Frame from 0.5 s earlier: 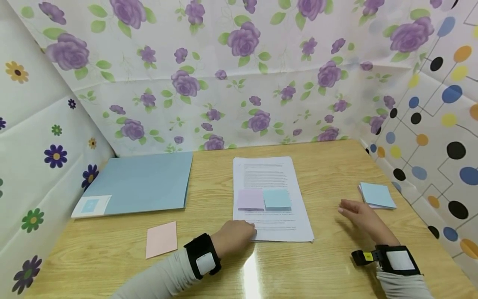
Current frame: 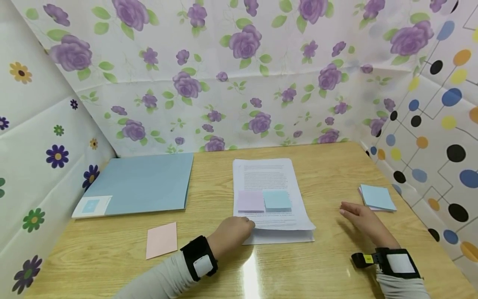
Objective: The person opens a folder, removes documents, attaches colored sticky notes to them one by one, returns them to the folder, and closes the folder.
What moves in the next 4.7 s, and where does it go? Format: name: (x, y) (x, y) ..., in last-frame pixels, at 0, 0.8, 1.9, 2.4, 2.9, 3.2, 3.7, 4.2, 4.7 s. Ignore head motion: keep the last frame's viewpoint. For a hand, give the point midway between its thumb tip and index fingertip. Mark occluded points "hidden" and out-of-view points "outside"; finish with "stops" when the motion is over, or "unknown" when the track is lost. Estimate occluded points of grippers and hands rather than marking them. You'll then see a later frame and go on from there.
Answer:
stapled white printed document: (270, 197) (270, 199) (253, 189) stops
pink sticky note pad: (161, 240) (161, 240) (161, 240) (161, 240) (161, 240) (161, 240) (161, 240) (170, 233) (172, 234)
left hand: (244, 229) (245, 215) (182, 190) (177, 199) (171, 204) (161, 207) (168, 226) (167, 238) (167, 240)

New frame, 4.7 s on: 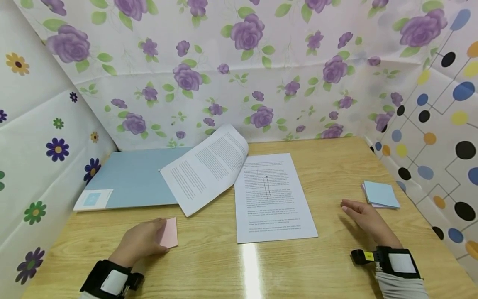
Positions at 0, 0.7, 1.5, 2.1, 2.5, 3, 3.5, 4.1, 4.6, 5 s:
pink sticky note pad: (168, 233) (166, 241) (167, 221) (228, 194) (254, 192) (263, 195) (261, 198) (262, 200) stops
left hand: (167, 234) (163, 236) (167, 214) (228, 191) (253, 189) (262, 197) stops
right hand: (336, 202) (336, 202) (330, 200) (278, 197) (262, 193) (260, 197) stops

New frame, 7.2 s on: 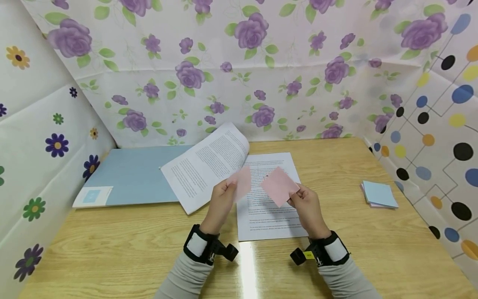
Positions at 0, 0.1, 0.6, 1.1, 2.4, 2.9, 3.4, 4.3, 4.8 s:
pink sticky note pad: (280, 186) (281, 186) (338, 178) (383, 191) (380, 196) stops
single pink sticky note: (240, 183) (241, 183) (242, 183) (242, 183) (244, 181) (254, 182) (261, 187) (265, 193) (264, 192)
left hand: (235, 180) (235, 180) (237, 181) (237, 182) (239, 177) (249, 182) (259, 190) (254, 181) (252, 180)
right hand: (285, 186) (287, 186) (339, 185) (384, 195) (307, 166) (268, 175) (267, 180) (272, 181) (271, 179)

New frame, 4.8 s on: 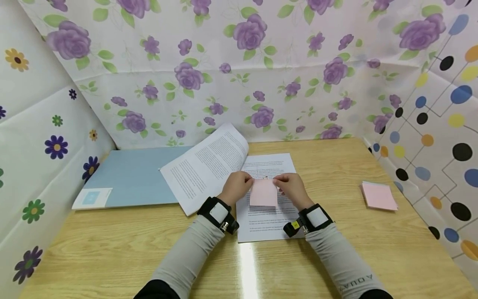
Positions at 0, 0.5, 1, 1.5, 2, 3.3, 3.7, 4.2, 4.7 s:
left hand: (251, 181) (248, 187) (248, 187) (248, 186) (249, 186) (257, 190) (255, 190) (252, 190) (249, 189)
right hand: (270, 180) (268, 181) (269, 183) (268, 183) (268, 184) (256, 192) (258, 191) (268, 190) (268, 189)

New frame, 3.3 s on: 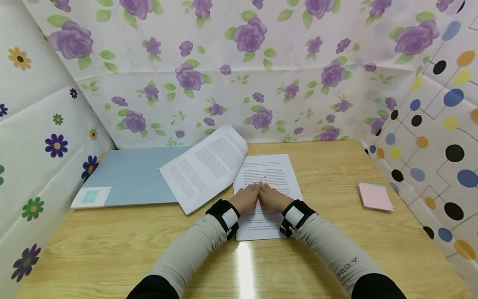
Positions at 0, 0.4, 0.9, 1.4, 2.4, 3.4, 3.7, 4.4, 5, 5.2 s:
stapled white printed document: (254, 185) (254, 185) (254, 185) (254, 185) (254, 185) (254, 186) (256, 185) (258, 189) (264, 192) (266, 192)
left hand: (256, 190) (254, 190) (251, 190) (248, 189) (215, 159) (169, 167) (177, 167) (200, 173) (218, 173) (217, 174)
right hand: (255, 192) (256, 191) (266, 190) (266, 189) (293, 177) (301, 182) (300, 182) (295, 184) stops

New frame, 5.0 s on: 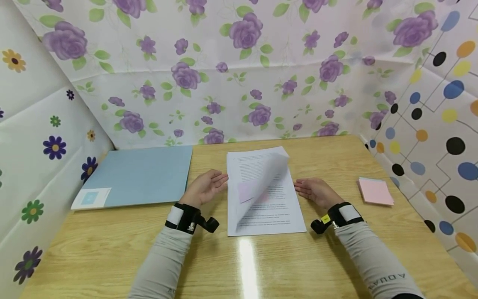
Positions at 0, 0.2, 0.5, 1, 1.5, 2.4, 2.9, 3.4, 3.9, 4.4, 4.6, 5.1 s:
stapled white printed document: (264, 189) (266, 189) (267, 189) (263, 191) (264, 192) (265, 193) (264, 194) (263, 194) (264, 194) (274, 193) (281, 193) (293, 190)
blue folder: (138, 177) (138, 177) (138, 177) (138, 177) (138, 177) (138, 177) (138, 177) (138, 177) (147, 178) (165, 180) (173, 182) (194, 189)
left hand: (217, 171) (216, 173) (216, 176) (219, 182) (220, 183) (219, 183) (177, 179) (176, 183) (186, 196) (196, 205) (200, 211) (206, 229)
right hand: (294, 181) (295, 180) (296, 182) (293, 188) (291, 190) (290, 189) (289, 192) (289, 192) (291, 193) (301, 192) (307, 191) (320, 190)

